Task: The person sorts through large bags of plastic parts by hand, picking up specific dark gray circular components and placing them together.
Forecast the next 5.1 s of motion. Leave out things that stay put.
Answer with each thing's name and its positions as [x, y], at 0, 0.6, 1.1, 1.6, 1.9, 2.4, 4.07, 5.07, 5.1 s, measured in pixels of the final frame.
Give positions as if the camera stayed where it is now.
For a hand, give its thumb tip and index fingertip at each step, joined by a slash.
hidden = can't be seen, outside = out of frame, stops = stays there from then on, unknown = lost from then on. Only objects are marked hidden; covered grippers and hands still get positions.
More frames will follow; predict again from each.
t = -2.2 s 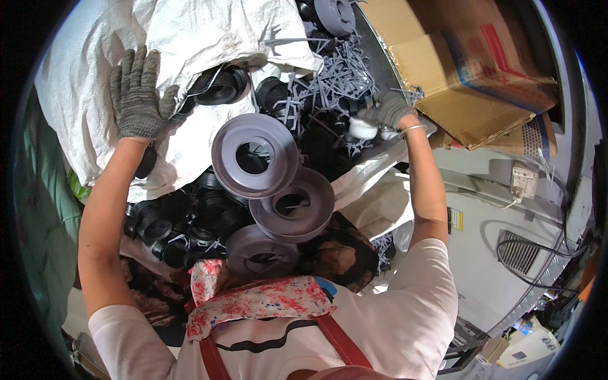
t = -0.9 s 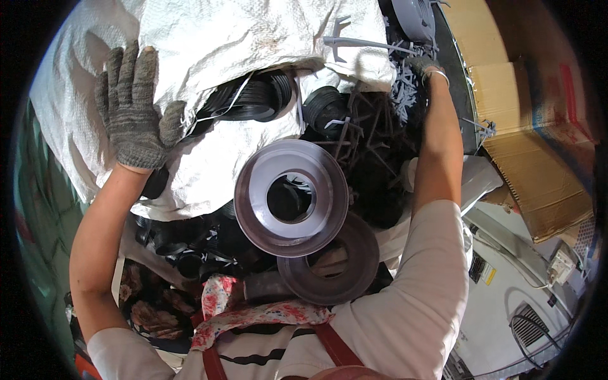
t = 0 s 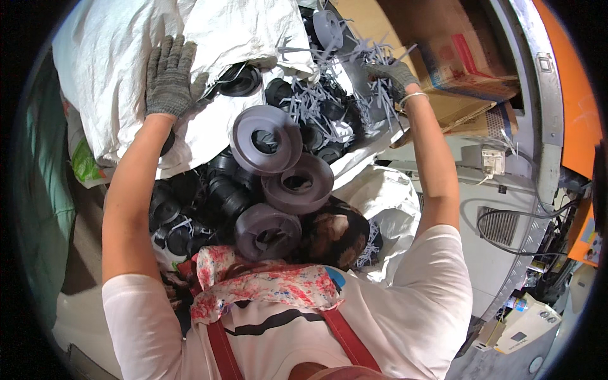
bunch of gray plastic sprues: [375, 74] [387, 238] hidden hidden hidden hidden hidden hidden hidden
bunch of gray plastic sprues: hidden [312, 102] [301, 97] [304, 95] [305, 99] [303, 104] [385, 119] [428, 174] [431, 209]
right hand: [367, 71]/[369, 67] [405, 240]/[416, 227] [301, 114]/[310, 81] [313, 109]/[309, 85] [301, 92]/[309, 78] [304, 104]/[298, 90] [396, 111]/[399, 99] [444, 172]/[439, 166] [445, 190]/[440, 182]

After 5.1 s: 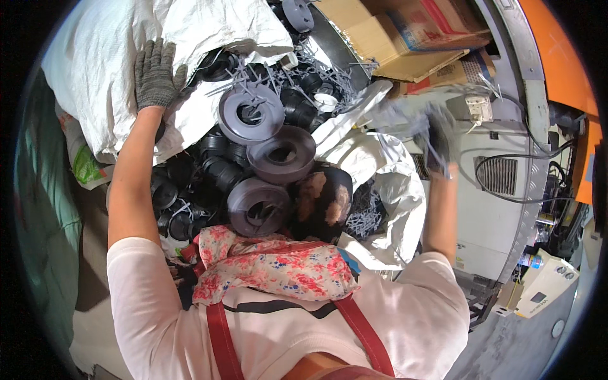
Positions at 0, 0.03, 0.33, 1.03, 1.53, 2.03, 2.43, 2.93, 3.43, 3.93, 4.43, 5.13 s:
bunch of gray plastic sprues: [410, 123] [421, 161] [370, 205] hidden hidden hidden hidden hidden hidden hidden hidden hidden
bunch of gray plastic sprues: hidden hidden [337, 81] [329, 78] [329, 86] [333, 71] [359, 50] [390, 203] [369, 205] hidden hidden hidden
bunch of gray plastic sprues: hidden hidden hidden hidden hidden hidden hidden hidden [309, 76] [296, 76] [296, 78] [319, 72]
right hand: [430, 124]/[424, 120] [435, 143]/[429, 138] [388, 145]/[393, 143] [333, 87]/[345, 86] [332, 95]/[337, 93] [332, 76]/[339, 72] [365, 49]/[363, 38] [409, 216]/[419, 208] [322, 79]/[332, 88] [301, 77]/[309, 78] [296, 80]/[307, 74] [318, 78]/[326, 72]

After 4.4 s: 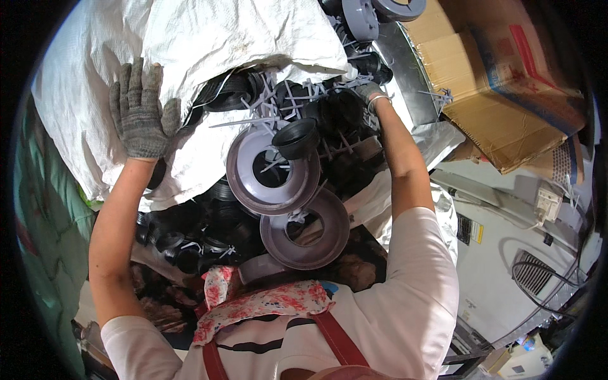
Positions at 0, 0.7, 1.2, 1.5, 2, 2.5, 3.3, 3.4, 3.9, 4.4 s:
bunch of gray plastic sprues: [347, 87] [375, 89] [372, 87] [355, 49] [485, 254] [392, 288] hidden hidden hidden hidden
bunch of gray plastic sprues: hidden hidden hidden hidden [300, 94] [300, 94] [317, 83] [309, 85] [350, 125] [417, 195]
left hand: [171, 95]/[157, 60] [177, 94]/[162, 59] [182, 89]/[165, 57] [186, 85]/[168, 55] [181, 85]/[167, 53] [178, 85]/[164, 55] [183, 88]/[169, 53] [177, 94]/[162, 62] unknown
right hand: [346, 89]/[360, 82] [373, 94]/[384, 86] [399, 80]/[401, 69] [379, 96]/[388, 52] [470, 238]/[478, 211] [415, 203]/[428, 183] [329, 74]/[340, 59] [320, 83]/[334, 59] [374, 114]/[380, 79] [431, 142]/[437, 88]

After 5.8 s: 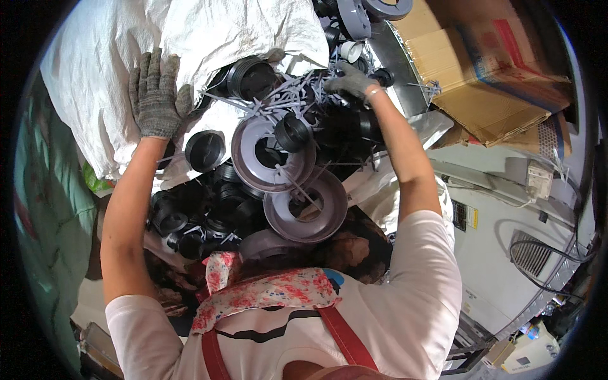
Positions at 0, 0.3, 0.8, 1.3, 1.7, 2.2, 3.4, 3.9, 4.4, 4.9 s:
white plastic cap: [351, 51] [351, 51] [351, 51] [358, 54] [370, 58] [321, 107] [385, 73] [396, 100] stops
bunch of gray plastic sprues: [321, 85] [316, 92] [321, 86] [380, 84] [405, 85] [470, 189] [392, 256] hidden hidden hidden
bunch of gray plastic sprues: hidden hidden hidden hidden hidden hidden [321, 101] [303, 101] [351, 100] [402, 72]
right hand: [327, 90]/[336, 69] [315, 89]/[323, 63] [318, 91]/[326, 73] [376, 84]/[387, 56] [408, 88]/[400, 71] [474, 196]/[477, 150] [381, 81]/[381, 86] [321, 122]/[309, 110] [362, 115]/[362, 102] [407, 73]/[405, 61]

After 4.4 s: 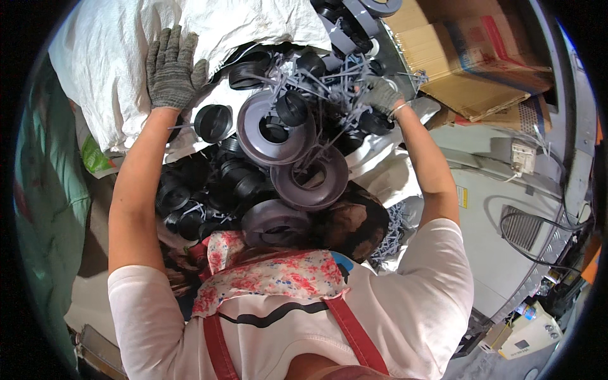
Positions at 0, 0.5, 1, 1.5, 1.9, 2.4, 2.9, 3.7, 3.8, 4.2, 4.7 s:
large gray plastic ring: [276, 127] [276, 127] [276, 127] [276, 127] [276, 127] [240, 141] [209, 173] [206, 135] [203, 139] [200, 150] [200, 156]
large gray plastic ring: [310, 175] [310, 175] [310, 175] [310, 175] [310, 175] [277, 184] [200, 230] stops
bunch of gray plastic sprues: [350, 85] [397, 60] [375, 54] [328, 80] [447, 227] [389, 243] hidden hidden hidden hidden hidden
bunch of gray plastic sprues: hidden hidden hidden hidden [332, 144] [332, 144] [300, 84] [435, 236] [398, 233] [387, 237] hidden
black plastic cap: hidden hidden [378, 85] [291, 138] hidden hidden hidden hidden hidden hidden hidden
left hand: [203, 56]/[197, 28] [207, 55]/[200, 28] [208, 57]/[200, 29] [289, 138]/[286, 115] [238, 147]/[228, 116] [264, 178]/[275, 142] [207, 220]/[209, 173] [178, 133]/[159, 114] [186, 143]/[164, 116] [197, 175]/[187, 138] [222, 204]/[214, 164]
right hand: [359, 99]/[359, 88] [402, 62]/[400, 52] [408, 46]/[402, 41] [350, 71]/[341, 56] [451, 217]/[446, 200] [380, 138]/[383, 118] [296, 91]/[313, 64] [426, 223]/[430, 205] [422, 225]/[430, 213] [372, 90]/[389, 63] [333, 32]/[360, 21]

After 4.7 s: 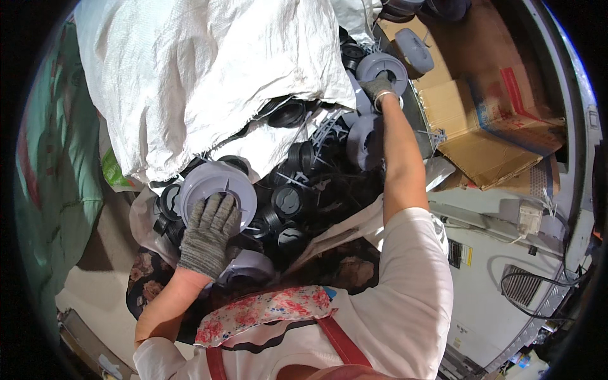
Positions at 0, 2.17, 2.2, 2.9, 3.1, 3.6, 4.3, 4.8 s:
large gray plastic ring: [219, 198] [185, 218] [185, 218] [183, 238] [180, 230] [188, 233] [171, 243] [165, 243]
small gray plastic ring: [382, 75] [199, 268] [199, 270] [189, 301] [189, 291] [189, 298] [184, 297] [180, 295]
black threaded plastic fitting: hidden [222, 212] [220, 213] [209, 260] [206, 245] [209, 266] [200, 251] [191, 263]
left hand: [236, 247]/[232, 209] [174, 241]/[187, 232] [173, 241]/[188, 232] [179, 267]/[187, 242] [184, 258]/[190, 240] [189, 260]/[191, 238] [163, 267]/[181, 246] [164, 272]/[174, 246]
right hand: [356, 82]/[382, 72] [225, 218]/[232, 183] [219, 223]/[228, 185] [231, 268]/[183, 249] [213, 262]/[189, 219] [226, 271]/[187, 257] [204, 260]/[180, 230] [187, 255]/[206, 244]

